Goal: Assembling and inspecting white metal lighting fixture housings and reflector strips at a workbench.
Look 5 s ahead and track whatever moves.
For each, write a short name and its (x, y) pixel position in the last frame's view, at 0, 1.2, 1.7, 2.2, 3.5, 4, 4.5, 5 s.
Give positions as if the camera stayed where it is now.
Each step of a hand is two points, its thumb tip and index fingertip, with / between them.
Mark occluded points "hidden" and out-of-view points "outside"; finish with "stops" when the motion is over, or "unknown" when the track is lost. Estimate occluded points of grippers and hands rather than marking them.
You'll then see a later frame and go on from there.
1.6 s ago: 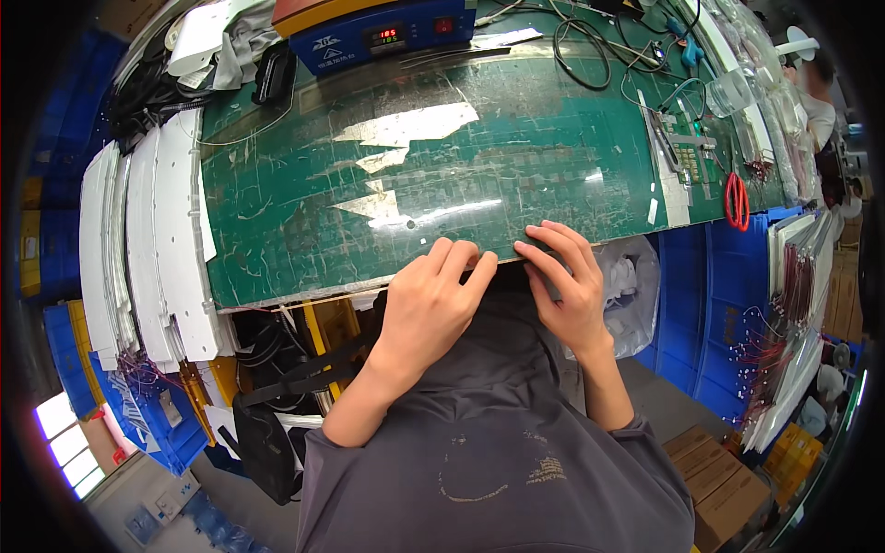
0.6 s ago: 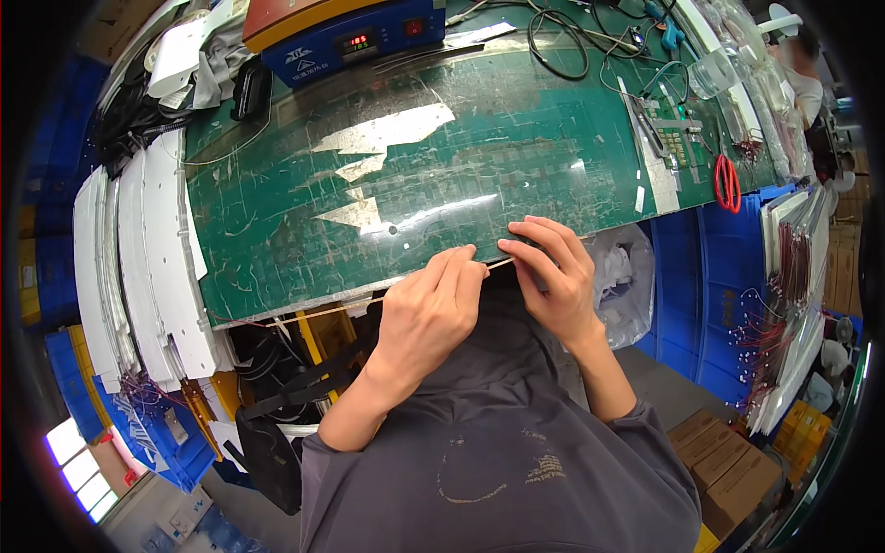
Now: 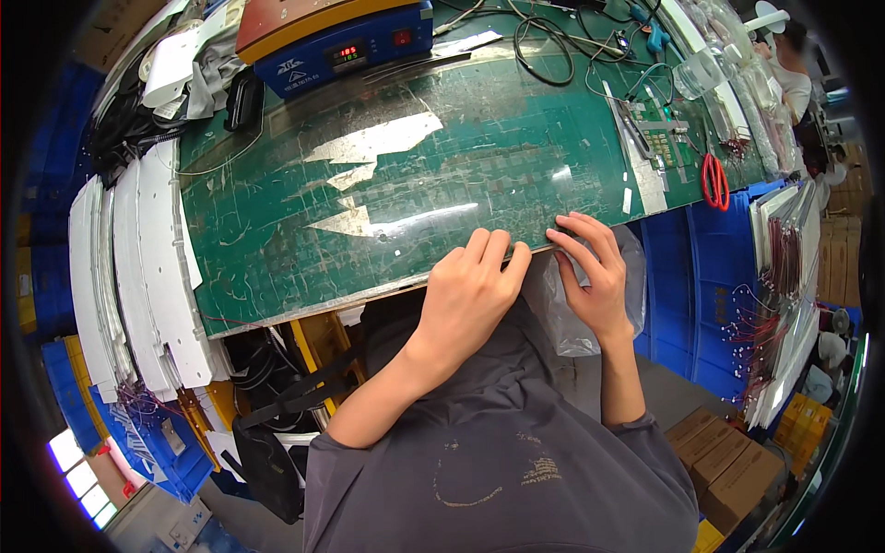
thin LED strip with wire lead: (408, 288) (412, 299) (402, 248) (359, 256) (406, 141) (420, 119) (422, 115) (410, 127)
clear plastic sheet: (415, 232) (412, 232) (389, 234) (333, 254) (163, 508) (223, 552) (267, 516) hidden
left hand: (499, 261)/(509, 255) (496, 272)/(503, 263) (516, 241)/(533, 230) (459, 210)/(465, 196) (176, 533)/(171, 521) outside (272, 536)/(271, 527) (216, 526)/(215, 528)
right hand: (560, 255)/(550, 232) (562, 250)/(557, 230) (590, 247)/(587, 228) (546, 176)/(538, 168) (608, 113)/(600, 104) (615, 100)/(606, 93) (616, 96)/(609, 86) (611, 106)/(604, 98)

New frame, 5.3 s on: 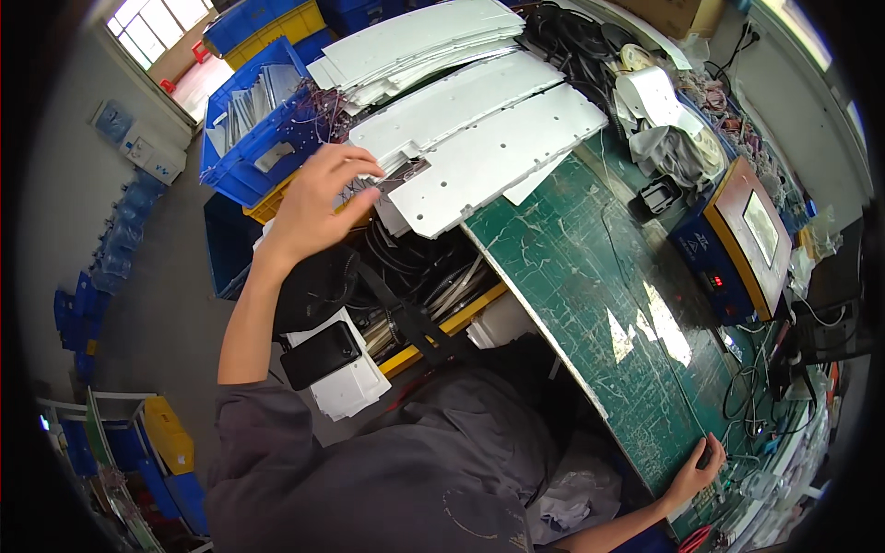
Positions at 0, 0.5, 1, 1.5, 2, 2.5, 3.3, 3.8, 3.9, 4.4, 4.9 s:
white reflector panel with holes: (501, 152) (504, 148) (505, 146) (504, 146) (507, 144) (511, 161) (502, 104) (517, 35) (523, 35) (449, 62) (637, 397)
left hand: (371, 193)/(375, 179) (413, 231)/(427, 200) (420, 225)/(428, 206) (419, 225)/(429, 204) (417, 217)/(440, 191) (414, 210)/(444, 190) (435, 86)/(409, 49) (429, 41)/(433, 34) (427, 39)/(426, 40) (171, 121)/(193, 99) (561, 308)/(572, 286)
right hand: (704, 444)/(708, 438) (700, 444)/(706, 438) (700, 444)/(705, 438) (700, 444)/(705, 438) (700, 443)/(704, 438) (698, 443)/(703, 438) (696, 444)/(701, 438) (696, 443)/(700, 437) (696, 442)/(700, 437) (703, 445)/(708, 439) (684, 517)/(691, 487)

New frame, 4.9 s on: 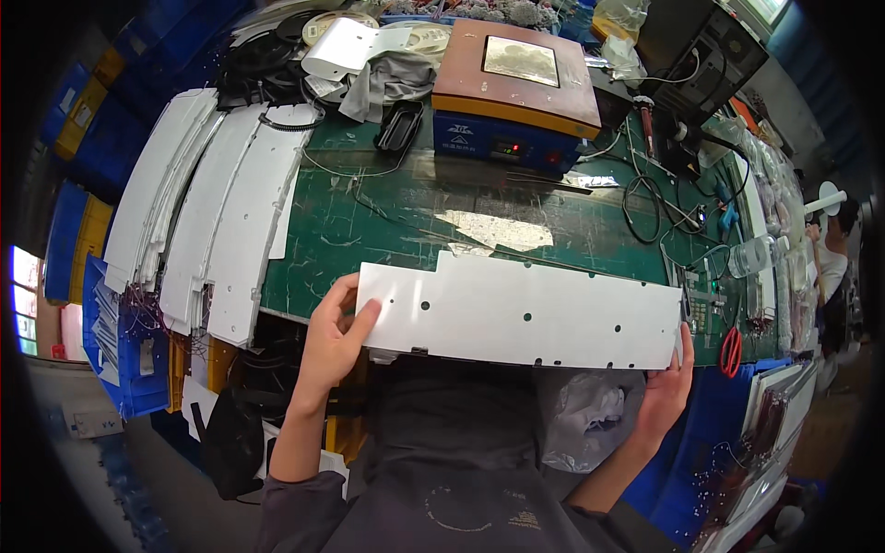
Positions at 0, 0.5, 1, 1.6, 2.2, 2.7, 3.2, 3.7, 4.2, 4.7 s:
thin LED strip with wire lead: (505, 256) (539, 260) (510, 232) (486, 260) (503, 306) (489, 308) stops
white reflector panel with holes: (523, 314) (523, 314) (522, 316) (505, 276) stops
left hand: (377, 307)/(376, 278) (414, 231)/(425, 222) (363, 252)/(368, 242) (331, 282)/(333, 273) (372, 304)/(378, 297) (351, 309)/(361, 300) (349, 312)/(358, 302) (379, 330)/(373, 326) (365, 319)/(365, 307) (376, 327)/(375, 319)
right hand: (689, 360)/(675, 326) (587, 376)/(601, 345) (587, 368)/(587, 348) (578, 326)/(577, 308) (555, 321)/(545, 308) (549, 316)/(534, 303) stops

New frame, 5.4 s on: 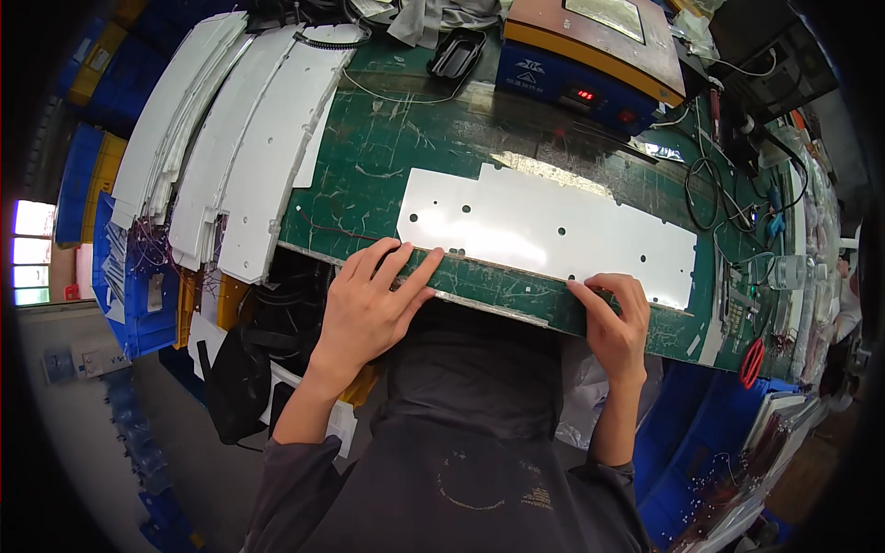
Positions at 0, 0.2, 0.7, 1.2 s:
left hand: (423, 285)/(438, 250) (422, 288)/(436, 250) (423, 287)/(434, 248) (473, 318)/(484, 278)

